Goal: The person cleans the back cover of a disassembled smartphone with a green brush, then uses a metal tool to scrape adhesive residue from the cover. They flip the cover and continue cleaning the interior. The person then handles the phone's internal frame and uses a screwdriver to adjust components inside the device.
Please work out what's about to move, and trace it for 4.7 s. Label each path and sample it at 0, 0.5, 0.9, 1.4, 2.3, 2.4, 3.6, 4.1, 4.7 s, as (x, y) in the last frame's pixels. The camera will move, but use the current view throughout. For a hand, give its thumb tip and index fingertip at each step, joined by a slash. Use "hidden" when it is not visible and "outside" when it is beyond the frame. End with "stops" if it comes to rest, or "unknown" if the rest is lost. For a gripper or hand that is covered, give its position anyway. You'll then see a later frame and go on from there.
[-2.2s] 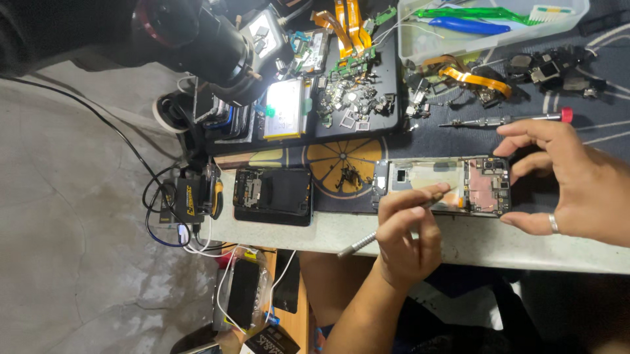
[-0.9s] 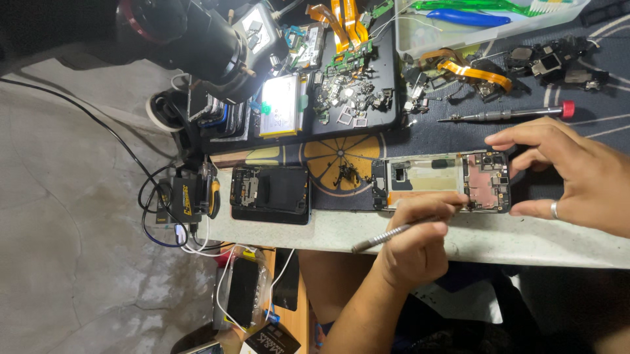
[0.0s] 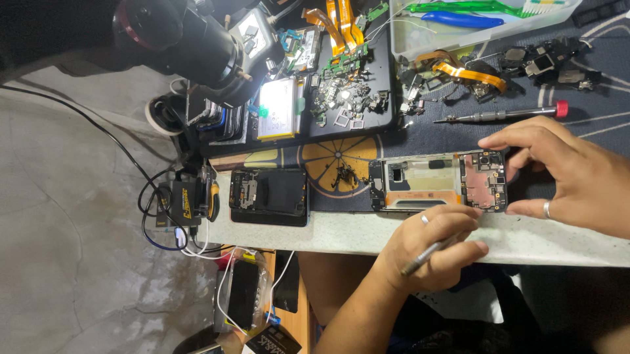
metal precision knife: (435, 248) (410, 220) (432, 243) (457, 284) (461, 298) (460, 298) (424, 252) (421, 249) (443, 278)
left hand: (472, 242)/(483, 245) (456, 215)/(455, 209) (468, 236)/(480, 234) (492, 264)/(497, 271) (484, 259)/(482, 280) (484, 257)/(481, 280) (459, 235)/(468, 240) (456, 233)/(468, 236) (475, 255)/(478, 264)
right hand: (505, 214)/(485, 142) (501, 219)/(478, 146) (503, 218)/(478, 146) (502, 217)/(486, 142) (504, 213)/(499, 136) (503, 212)/(498, 136) (510, 209)/(493, 150) (507, 208)/(492, 151) (504, 214)/(498, 141)

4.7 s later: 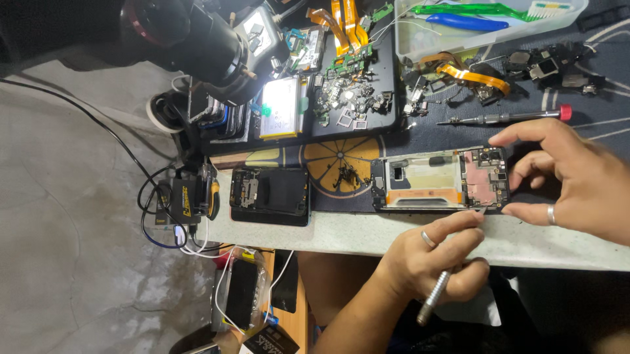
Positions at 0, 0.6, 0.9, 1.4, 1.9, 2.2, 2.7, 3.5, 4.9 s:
metal precision knife: (445, 277) (455, 291) (440, 284) (382, 199) (403, 135) (416, 115) (417, 139) (433, 166) (423, 122)
open phone frame with pink circuit board: (440, 180) (442, 180) (440, 181) (441, 181) (440, 180) (452, 180) (461, 181) (473, 184) (462, 186)
left hand: (477, 254)/(480, 264) (485, 249)/(487, 276) (473, 250)/(472, 268) (412, 200)/(375, 186) (423, 141)/(316, 127) (445, 126)/(364, 96) (459, 136)/(442, 125) (477, 149)/(472, 140) (463, 127)/(450, 122)
right hand: (506, 215)/(501, 142) (514, 213)/(505, 134) (512, 214)/(503, 145) (508, 215)/(494, 140) (513, 213)/(497, 130) (521, 184)/(511, 134) (526, 175)/(517, 141) (525, 177)/(511, 144) (523, 176)/(509, 146)

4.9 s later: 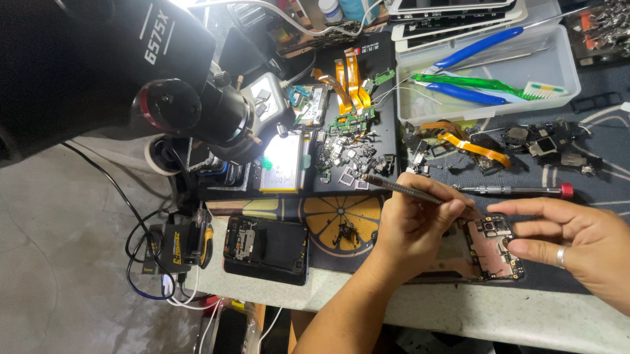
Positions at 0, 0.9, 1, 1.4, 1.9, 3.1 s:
metal precision knife: (418, 195) (426, 225) (422, 214) (427, 231) (441, 269) (406, 259)
open phone frame with pink circuit board: (454, 248) (459, 248) (460, 246) (464, 240) (468, 250) (459, 244)
left hand: (457, 204)/(444, 198) (465, 218)/(460, 213) (465, 212)/(452, 208) (465, 222)/(459, 220) (468, 246)/(475, 235) (455, 234)/(449, 234)
right hand: (513, 245)/(499, 213) (516, 243)/(502, 208) (515, 242)/(501, 208) (514, 234)/(497, 200) (513, 237)/(497, 204) (514, 239)/(500, 207)

